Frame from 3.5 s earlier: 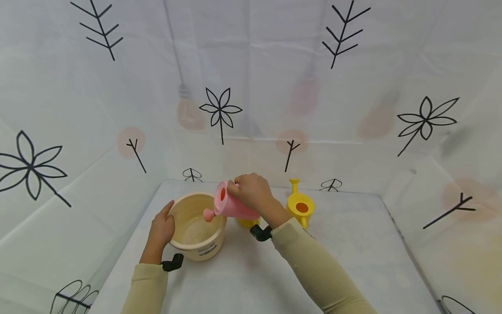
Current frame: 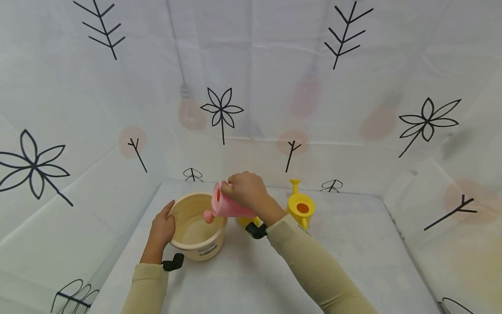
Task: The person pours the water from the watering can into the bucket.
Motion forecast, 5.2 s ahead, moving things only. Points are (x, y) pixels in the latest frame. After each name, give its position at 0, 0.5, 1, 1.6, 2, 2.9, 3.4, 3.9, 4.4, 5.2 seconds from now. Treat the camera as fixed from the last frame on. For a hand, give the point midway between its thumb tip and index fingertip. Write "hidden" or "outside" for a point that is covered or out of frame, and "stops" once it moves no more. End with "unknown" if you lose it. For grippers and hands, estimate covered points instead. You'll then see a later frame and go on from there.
pink watering can: (231, 204) (230, 204) (229, 205) (228, 205) (228, 204) (233, 204) (237, 204) (241, 206) (244, 207) (247, 210)
right hand: (236, 190) (236, 189) (234, 190) (233, 190) (234, 190) (242, 190) (248, 192) (254, 193) (260, 196) (266, 200)

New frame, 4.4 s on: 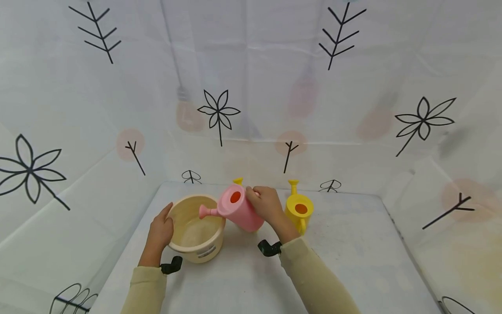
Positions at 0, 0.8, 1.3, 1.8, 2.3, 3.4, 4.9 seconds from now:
pink watering can: (241, 208) (244, 211) (248, 210) (256, 206) (264, 199) (275, 190) (274, 184)
right hand: (257, 197) (263, 201) (271, 200) (283, 199) (290, 194) (300, 192) (285, 187)

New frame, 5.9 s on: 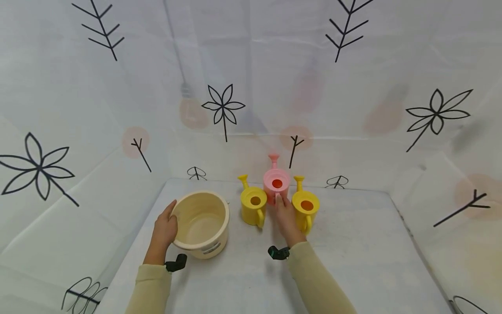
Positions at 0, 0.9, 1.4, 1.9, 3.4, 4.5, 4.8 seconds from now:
right hand: (286, 193) (285, 199) (284, 204) (286, 206) (273, 212) (264, 213) (264, 214)

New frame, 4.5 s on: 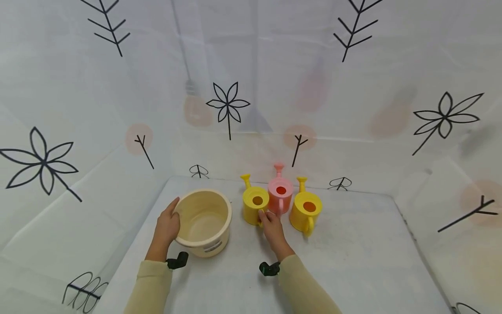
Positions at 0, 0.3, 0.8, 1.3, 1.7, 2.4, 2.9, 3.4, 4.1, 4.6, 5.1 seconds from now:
yellow watering can: (256, 206) (256, 206) (256, 207) (257, 210) (257, 212) (259, 215) (259, 211) (260, 208) (259, 204) (256, 201) (254, 203)
right hand: (266, 213) (266, 214) (267, 215) (270, 217) (272, 219) (277, 222) (280, 217) (283, 212) (286, 205) (284, 201) (281, 199)

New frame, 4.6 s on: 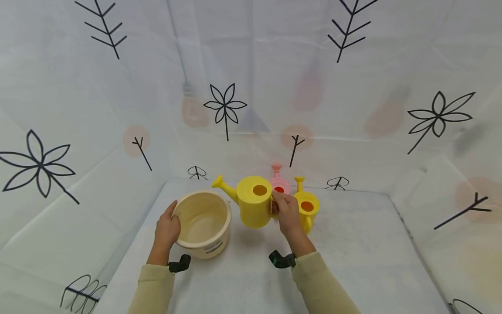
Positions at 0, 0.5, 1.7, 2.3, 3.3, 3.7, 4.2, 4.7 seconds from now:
yellow watering can: (254, 201) (252, 203) (246, 209) (244, 210) stops
right hand: (281, 200) (278, 199) (263, 199) (259, 201) (254, 200) stops

